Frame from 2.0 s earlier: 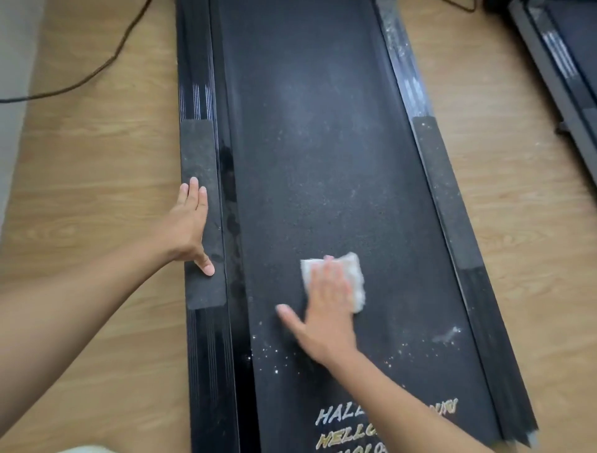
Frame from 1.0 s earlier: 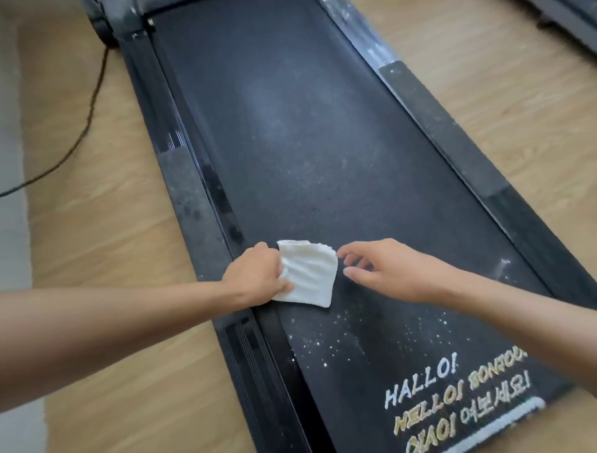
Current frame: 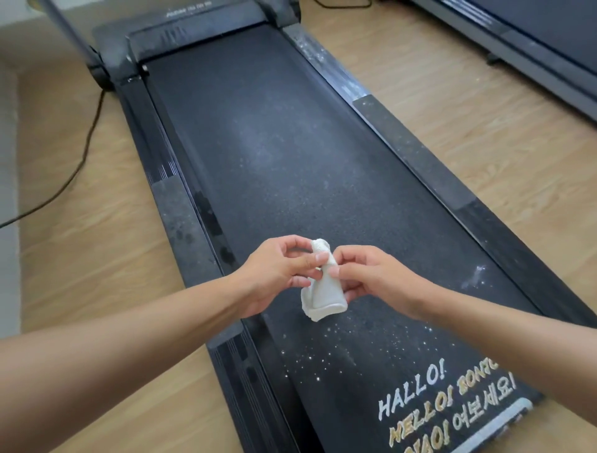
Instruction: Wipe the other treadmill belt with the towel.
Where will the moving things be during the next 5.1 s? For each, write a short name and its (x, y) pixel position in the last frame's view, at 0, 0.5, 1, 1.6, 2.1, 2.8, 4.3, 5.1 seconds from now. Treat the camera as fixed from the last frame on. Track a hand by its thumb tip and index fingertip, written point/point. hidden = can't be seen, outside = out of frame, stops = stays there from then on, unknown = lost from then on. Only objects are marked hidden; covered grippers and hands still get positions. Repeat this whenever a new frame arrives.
small white towel: (323, 283) (323, 281) (326, 279) (305, 267) (306, 252) (318, 164) (307, 201) (296, 307)
left hand: (327, 257)/(323, 251) (310, 260)/(294, 261) (308, 254)/(298, 257) (290, 252)/(281, 256) (287, 233)/(278, 235) (278, 165)/(276, 122) (302, 182)/(296, 172) (259, 367)/(230, 292)
right hand: (328, 271)/(329, 279) (329, 261)/(340, 265) (333, 270)/(339, 274) (320, 257)/(329, 261) (328, 223)/(307, 233) (354, 182)/(335, 175) (334, 186)/(322, 164) (330, 308)/(309, 304)

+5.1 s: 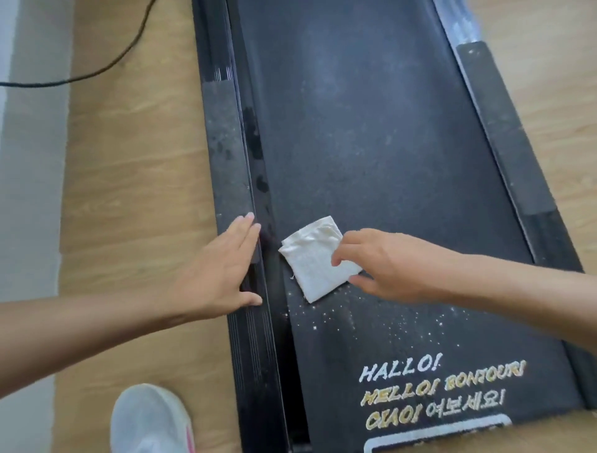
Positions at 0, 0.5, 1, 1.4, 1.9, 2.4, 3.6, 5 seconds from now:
small white towel: (317, 259) (316, 244) (329, 404) (312, 221) (348, 301) (381, 404) (438, 401) (510, 386)
left hand: (265, 299)/(256, 222) (259, 321)/(226, 244) (258, 325)/(230, 246) (257, 322)/(229, 244) (304, 333)/(294, 243) (301, 333)/(292, 248) (348, 321)/(326, 233) (337, 328)/(332, 241)
right hand: (351, 272)/(331, 260) (282, 254)/(294, 221) (295, 416)/(308, 370) (283, 225)/(299, 195) (310, 301)/(334, 268) (333, 407)/(363, 364) (385, 397)/(420, 359) (451, 399)/(486, 350)

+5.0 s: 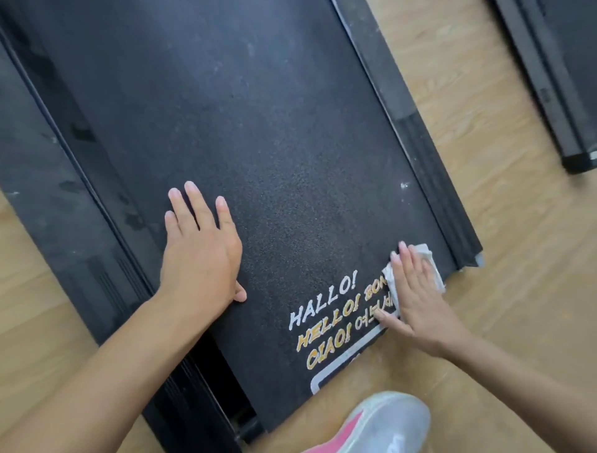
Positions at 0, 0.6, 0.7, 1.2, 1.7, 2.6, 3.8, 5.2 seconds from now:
small white towel: (414, 275) (432, 258) (423, 237) (426, 240) (340, 280) (163, 104) (355, 97) (340, 126)
left hand: (252, 288)/(216, 189) (249, 288)/(212, 189) (249, 289)/(214, 190) (253, 285)/(215, 189) (252, 289)/(215, 190) (151, 284)/(42, 163) (159, 280)/(48, 162) (144, 294)/(54, 162)
right hand: (374, 306)/(390, 252) (395, 281)/(415, 238) (381, 249)/(406, 207) (391, 248)/(413, 212) (305, 296)/(320, 248) (206, 137)/(173, 110) (317, 80)/(346, 64) (309, 128)/(320, 97)

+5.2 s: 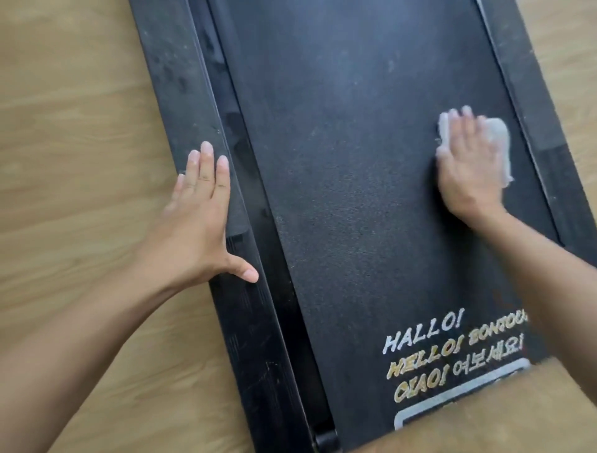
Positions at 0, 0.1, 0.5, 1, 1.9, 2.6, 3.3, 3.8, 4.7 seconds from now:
small white towel: (476, 150) (509, 153) (307, 228) (506, 182) (380, 247) (431, 277) (494, 291) (530, 279) (545, 311)
left hand: (268, 281)/(221, 151) (265, 283)/(219, 152) (267, 282)/(220, 153) (266, 282)/(219, 152) (266, 280)/(221, 156) (290, 273)/(310, 225) (293, 276)/(314, 236) (291, 279)/(310, 238) (292, 285)/(315, 239)
right hand: (442, 149)/(454, 118) (480, 141)/(502, 121) (263, 278)/(261, 226) (456, 159)/(501, 147) (323, 262)/(360, 211) (374, 283)/(415, 240) (428, 286)/(479, 251) (483, 279)/(510, 244) (497, 287)/(536, 267)

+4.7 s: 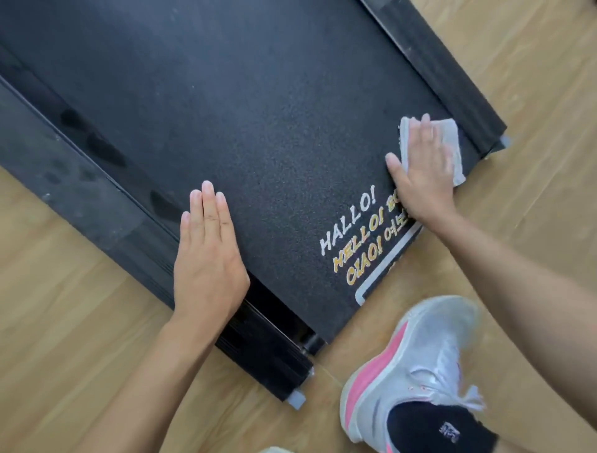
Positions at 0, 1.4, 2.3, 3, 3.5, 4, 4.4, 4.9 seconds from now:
small white towel: (432, 152) (453, 142) (442, 160) (261, 227) outside hidden outside outside
left hand: (215, 243)/(208, 193) (248, 247)/(223, 194) (245, 251)/(227, 205) (189, 258)/(189, 192) (191, 229)/(186, 207) unknown
right hand: (389, 154)/(415, 120) (423, 150)/(433, 119) (401, 162)/(423, 130) (258, 227)/(257, 199) outside unknown

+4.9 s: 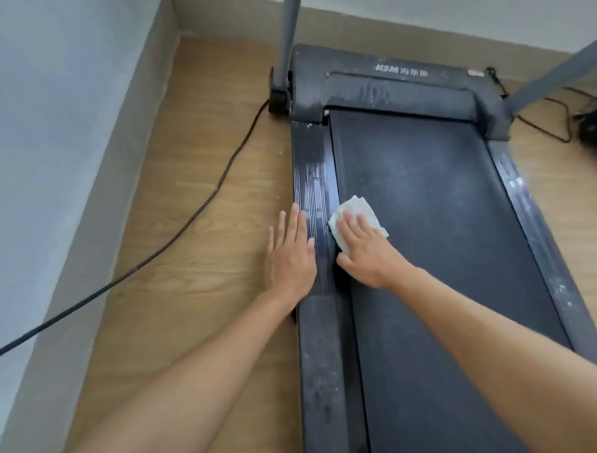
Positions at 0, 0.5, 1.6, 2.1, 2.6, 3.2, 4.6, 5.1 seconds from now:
small white towel: (356, 222) (341, 135) (345, 176) (346, 183) (368, 340) (373, 360) outside outside
left hand: (307, 237)/(300, 212) (310, 234)/(299, 207) (312, 235)/(303, 207) (313, 236)/(303, 208) (318, 343)/(322, 315) outside outside outside
right hand: (342, 252)/(344, 225) (328, 154)/(329, 136) (339, 210)/(338, 181) (314, 202)/(337, 179) (334, 394)/(350, 334) (328, 411)/(354, 349) outside outside

